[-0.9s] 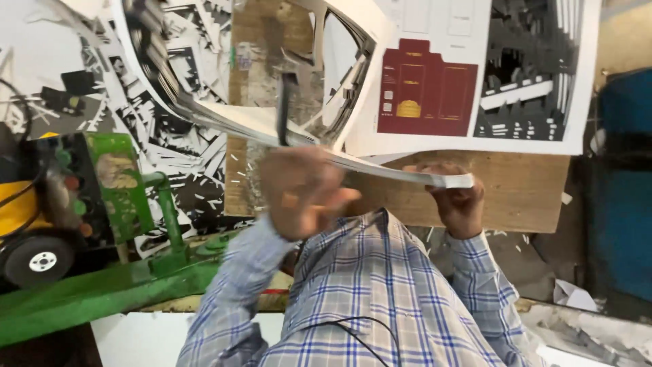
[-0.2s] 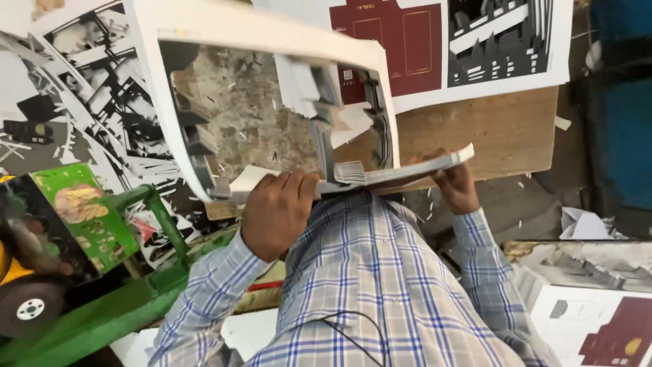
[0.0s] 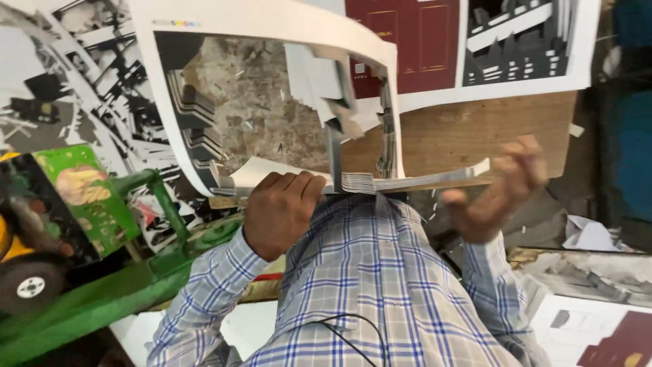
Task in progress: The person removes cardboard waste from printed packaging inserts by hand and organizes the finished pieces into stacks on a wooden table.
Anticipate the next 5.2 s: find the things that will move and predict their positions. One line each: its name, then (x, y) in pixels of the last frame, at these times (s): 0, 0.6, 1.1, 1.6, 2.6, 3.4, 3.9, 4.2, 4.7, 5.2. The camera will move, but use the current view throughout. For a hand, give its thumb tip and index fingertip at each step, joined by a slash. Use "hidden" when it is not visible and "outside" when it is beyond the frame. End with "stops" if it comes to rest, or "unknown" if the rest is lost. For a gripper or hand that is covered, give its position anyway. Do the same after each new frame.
stack of die-cut printed packaging sheets: (351, 187) (363, 186) (354, 192) (349, 182) (345, 172) (365, 146) (358, 164) (353, 162) (344, 180) (345, 190)
white cardboard waste frame: (275, 102) (250, 81) (244, 98) (240, 101) (246, 112) (153, 16) (196, 82) (178, 79) (184, 45) (172, 27)
left hand: (321, 196)/(319, 179) (350, 201)/(344, 154) (329, 209)/(309, 184) (323, 192)/(300, 177) (304, 169)/(292, 164) outside (313, 192)/(308, 194) (244, 124)/(242, 115) (194, 52)/(227, 63) (125, 46)/(145, 51)
right hand: (432, 199)/(472, 148) (369, 188)/(374, 178) (362, 189)/(375, 188) (348, 196)/(373, 172) (331, 179)/(347, 147) (364, 151)/(379, 130) (358, 174)/(379, 159) (357, 174)/(378, 160) (348, 197)/(366, 185) (361, 207)/(369, 194)

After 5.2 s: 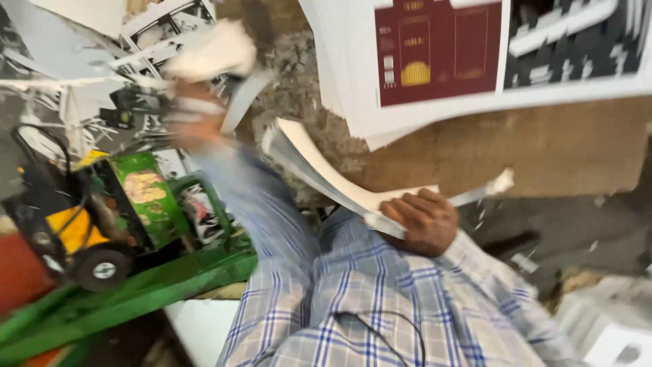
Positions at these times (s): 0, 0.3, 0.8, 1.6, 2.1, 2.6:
stack of die-cut printed packaging sheets: (367, 204) (382, 191) (379, 184) (384, 185) (382, 188) (374, 191)
white cardboard waste frame: (204, 61) (129, 60) (195, 119) hidden hidden hidden
left hand: (164, 88)/(179, 91) (32, 92)/(101, 70) (87, 177)/(88, 111) (407, 202)/(406, 179) (405, 218)/(397, 220) (312, 113)/(309, 96)
right hand: (384, 221)/(392, 207) (393, 203)/(407, 197) (389, 192)/(407, 184) (409, 205)/(421, 175) (403, 209)/(415, 195) (401, 207)/(416, 191)

